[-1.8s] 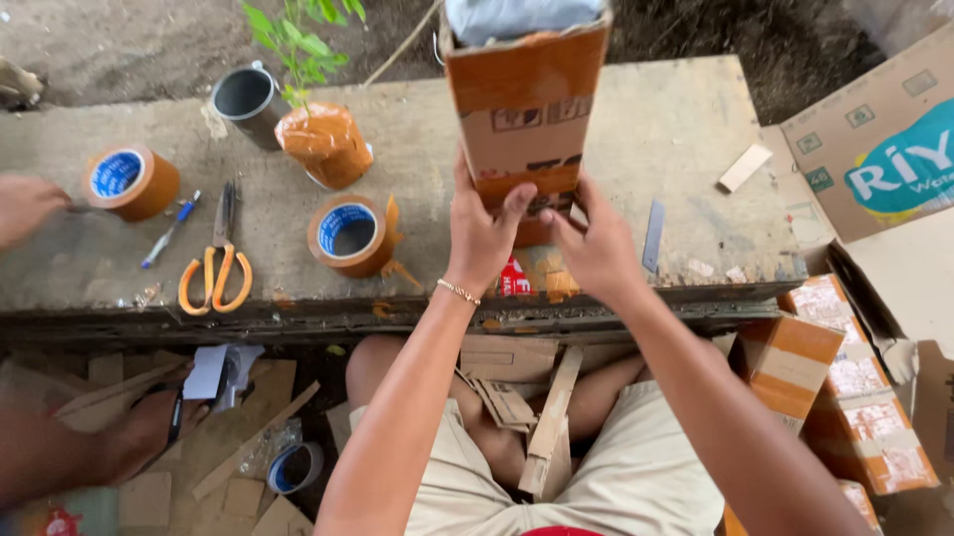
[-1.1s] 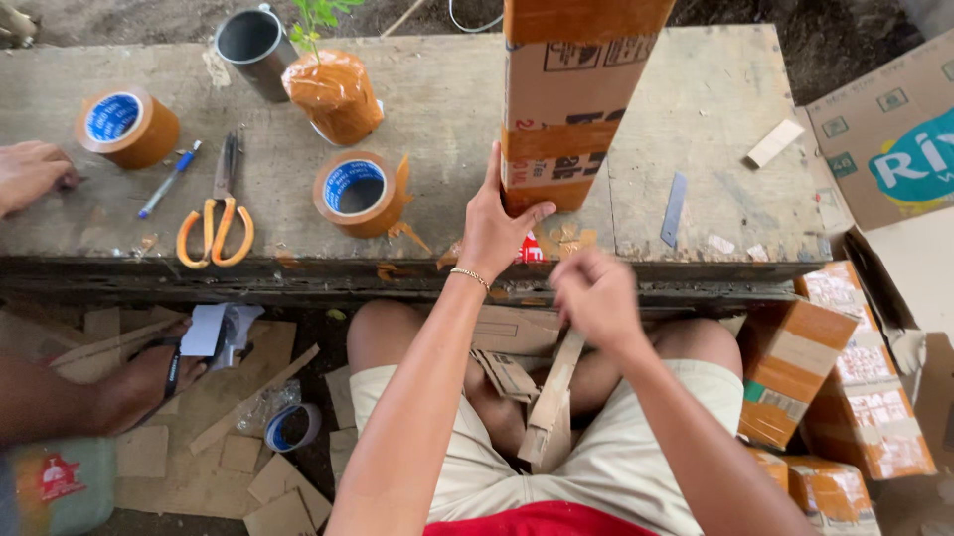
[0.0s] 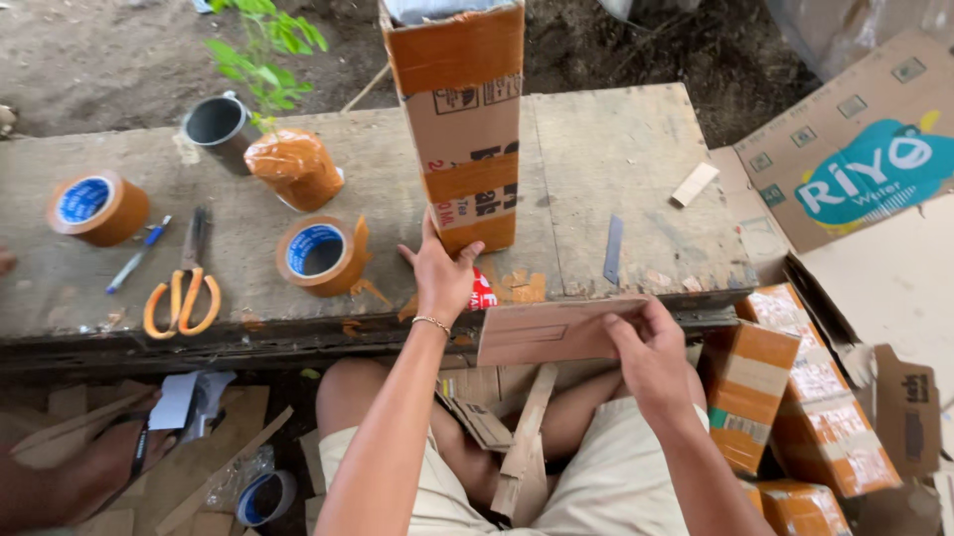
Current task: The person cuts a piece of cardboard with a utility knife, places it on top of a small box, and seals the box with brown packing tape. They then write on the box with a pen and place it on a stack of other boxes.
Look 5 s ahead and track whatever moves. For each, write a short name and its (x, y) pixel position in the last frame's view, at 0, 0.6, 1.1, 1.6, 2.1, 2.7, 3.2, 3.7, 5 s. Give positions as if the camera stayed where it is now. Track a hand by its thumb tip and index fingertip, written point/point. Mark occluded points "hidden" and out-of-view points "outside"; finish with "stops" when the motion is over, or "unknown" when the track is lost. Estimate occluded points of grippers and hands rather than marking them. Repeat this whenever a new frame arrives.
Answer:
tall cardboard box with orange tape: (464, 122) (456, 143) (477, 141) (490, 144) stops
flat brown cardboard piece: (559, 331) (612, 277) (604, 267) (590, 281) (602, 288) (630, 302) (627, 300) (655, 258) (634, 237)
long metal utility blade: (613, 249) (613, 249) (613, 249) (613, 249) (613, 249) (711, 322) (629, 332) (676, 284) (655, 212)
left hand: (480, 250)/(435, 206) (470, 267)/(447, 230) (475, 265)/(456, 227) (535, 293)/(508, 265) (554, 310)/(544, 311) (565, 321)/(581, 306) (589, 325)/(571, 258) (606, 253)/(599, 199) (593, 255)/(566, 214)
right hand: (612, 323)/(614, 314) (676, 269)/(663, 261) (667, 252)/(655, 245) (643, 252)/(638, 254) (649, 325)/(648, 296) (730, 320)/(710, 315) (647, 348)/(639, 352) (665, 314)/(660, 321) (647, 245)/(646, 264)

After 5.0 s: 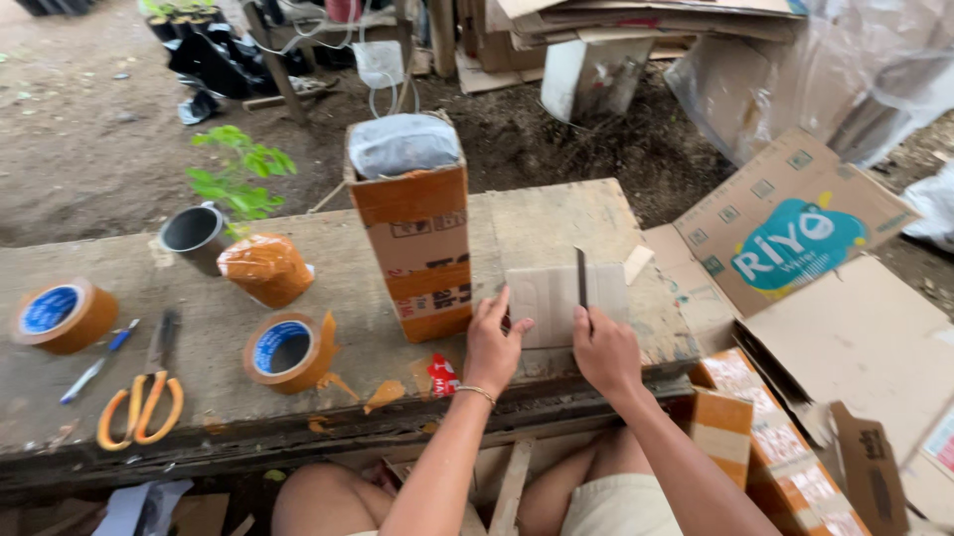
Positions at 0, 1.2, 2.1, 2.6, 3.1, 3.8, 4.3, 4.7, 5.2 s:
flat brown cardboard piece: (563, 304) (571, 309) (564, 305) (568, 310) (568, 309) (570, 313) (613, 313) stops
long metal utility blade: (581, 280) (612, 293) (579, 271) (580, 254) (584, 262) (580, 262) (588, 271) (586, 275) (585, 292)
left hand: (532, 324)/(504, 287) (522, 331)/(512, 292) (526, 333)/(508, 293) (527, 334)/(516, 292) (529, 332)/(517, 296) (528, 333)/(522, 310) (571, 311)/(580, 301) (562, 308)/(572, 309) (563, 298)/(570, 300)
right hand: (581, 310)/(584, 328) (599, 322)/(603, 347) (582, 294)/(594, 319) (581, 282)/(591, 308) (585, 295)/(596, 317) (583, 295)/(593, 315) (589, 313)/(600, 326) (591, 318)/(602, 331) (585, 330)/(597, 347)

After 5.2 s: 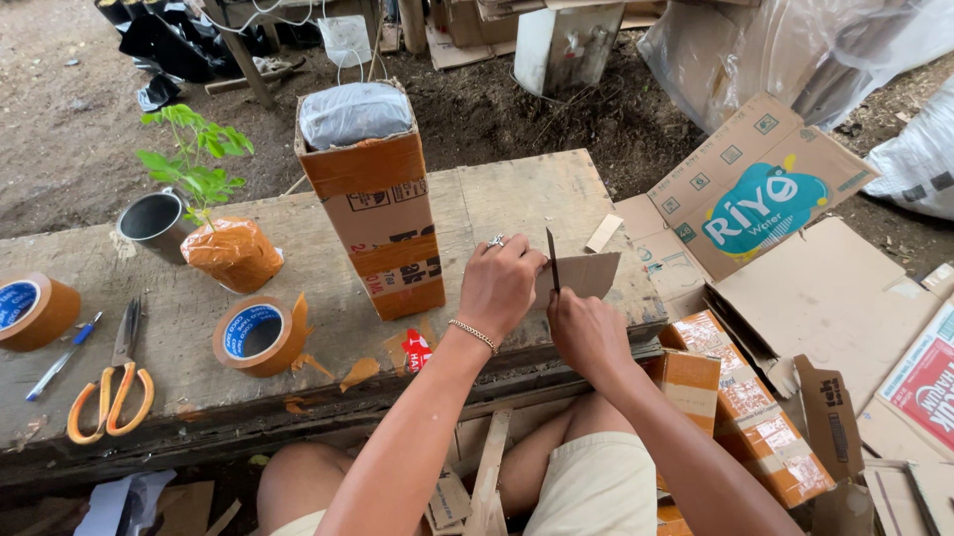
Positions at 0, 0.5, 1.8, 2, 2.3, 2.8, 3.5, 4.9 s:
long metal utility blade: (553, 261) (557, 291) (550, 257) (549, 273) (551, 301) (557, 317) (552, 307) (552, 327)
left hand: (530, 267)/(537, 268) (540, 264)/(540, 267) (538, 264)/(537, 258) (537, 264)/(537, 260) (550, 272)/(547, 256) (557, 285)/(547, 277) (558, 295)/(548, 279) (560, 277)/(556, 268)
right hand: (554, 297)/(566, 314) (556, 322)/(570, 340) (549, 294)/(563, 309) (547, 308)/(561, 325) (546, 324)/(562, 346) (559, 347)/(579, 373) (556, 328)/(567, 348) (554, 359)/(573, 385)

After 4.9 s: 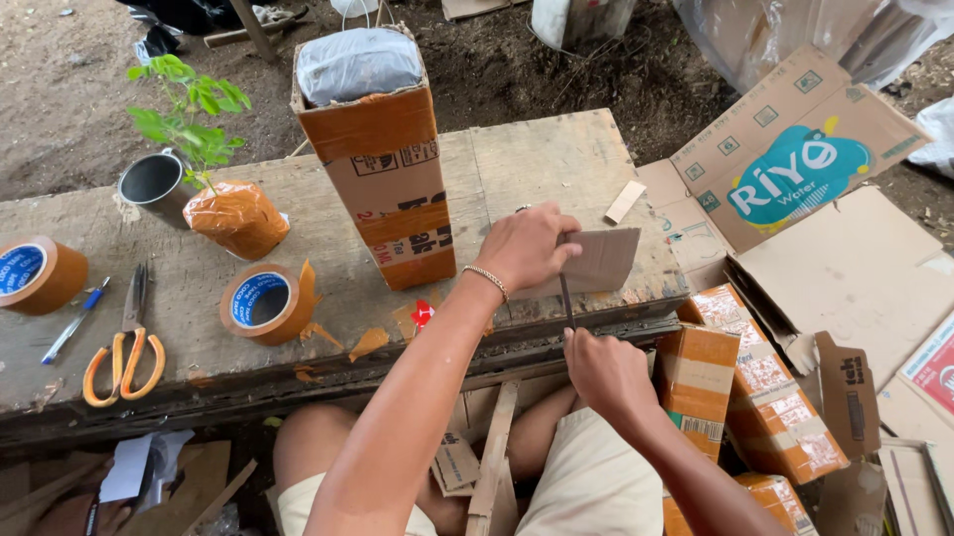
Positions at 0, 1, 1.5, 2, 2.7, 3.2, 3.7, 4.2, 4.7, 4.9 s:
flat brown cardboard piece: (584, 261) (585, 264) (594, 268) (546, 262) (539, 291) (538, 290) (554, 295) (557, 293) stops
long metal utility blade: (566, 301) (563, 299) (560, 302) (620, 260) (564, 253) (560, 271) (564, 293) (564, 266) (561, 260) (562, 271)
pale cardboard square: hidden hidden hidden (538, 196) (510, 224) stops
left hand: (578, 248)/(574, 239) (564, 273)/(560, 253) (561, 272)/(561, 257) (550, 218)/(510, 174) (523, 283)/(521, 272) (528, 285)/(521, 276) (547, 289)/(549, 280) (550, 285)/(553, 282) (552, 276)/(550, 272) (552, 272)/(549, 269)
right hand: (567, 334)/(586, 360) (564, 315)/(582, 335) (562, 310)/(584, 330) (621, 284)/(634, 314) (561, 291)/(574, 309) (565, 307)/(577, 315) (564, 334)/(579, 335) (558, 312)/(572, 321) (559, 302)/(572, 313) (558, 311)/(572, 322)

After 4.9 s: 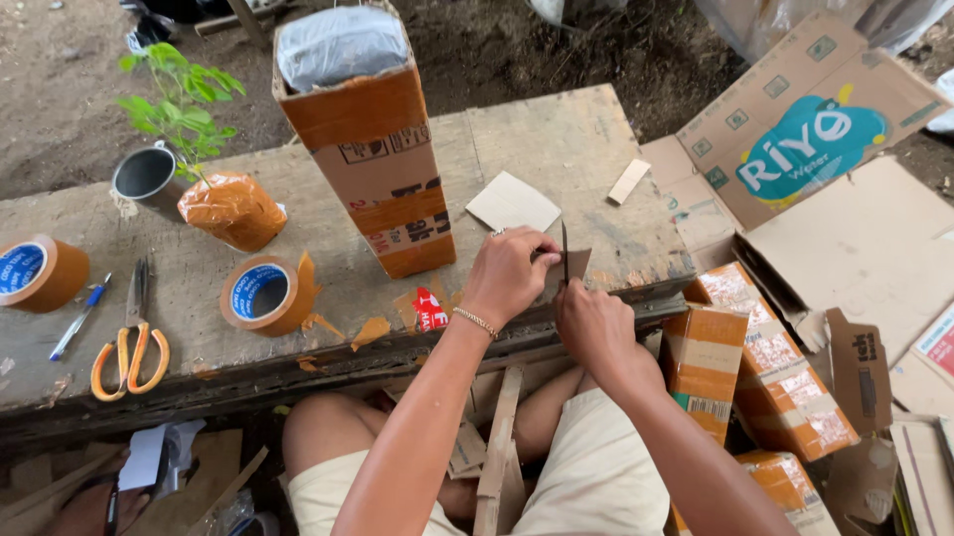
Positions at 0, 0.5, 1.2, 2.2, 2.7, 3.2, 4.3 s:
long metal utility blade: (565, 253) (566, 284) (574, 279) (563, 254) (565, 276) (564, 297) (546, 305)
left hand: (554, 254)/(551, 251) (553, 261)/(552, 261) (571, 253)/(571, 253) (568, 257)/(571, 253) (569, 259)/(566, 256) (568, 258)/(565, 254) (549, 286)/(532, 282)
right hand: (561, 294)/(576, 304) (560, 314)/(575, 331) (584, 305)/(598, 320) (563, 286)/(577, 305) (560, 293)/(575, 315) (562, 324)/(580, 351) (547, 323)/(565, 346)

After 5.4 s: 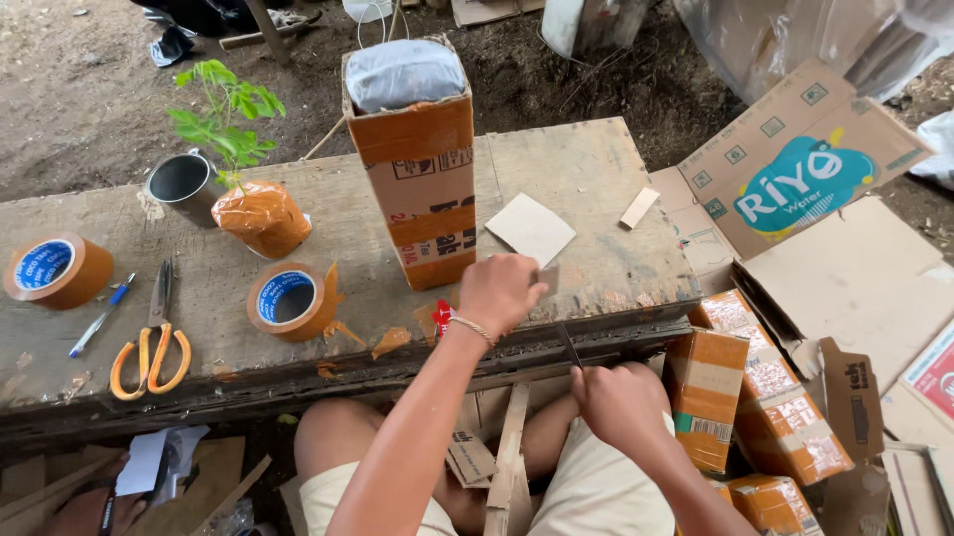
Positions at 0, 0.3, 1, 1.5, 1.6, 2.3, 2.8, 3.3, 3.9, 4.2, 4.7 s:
tall cardboard box with orange tape: (417, 170) (417, 170) (417, 170) (465, 213) (492, 267) (463, 267) (470, 222) (435, 189) (447, 216) (471, 250) (483, 278)
flat brown cardboard piece: (541, 280) (484, 335) (485, 174) (581, 189) (592, 238) (458, 265) (437, 182) (424, 95) (422, 124) (464, 190) (459, 264)
long metal utility blade: (569, 347) (602, 255) (587, 197) stops
left hand: (544, 290)/(529, 284) (526, 298)/(490, 269) (355, 106)/(262, 31) (480, 288)/(377, 105) (502, 349)/(410, 177) (480, 332)/(417, 226) (480, 236)/(380, 140) (442, 188)/(371, 38) (449, 229)/(374, 101) (473, 307)/(385, 147) (467, 337)/(425, 277)
right hand: (575, 372)/(592, 398) (597, 284)/(615, 308) (490, 185)/(492, 170) (622, 150)/(600, 136) (615, 157)/(588, 153) (488, 321)/(477, 247) (486, 246)/(470, 180) (426, 168)/(450, 101) (453, 167)/(437, 121) (514, 214)/(477, 183) (512, 292)/(505, 225)

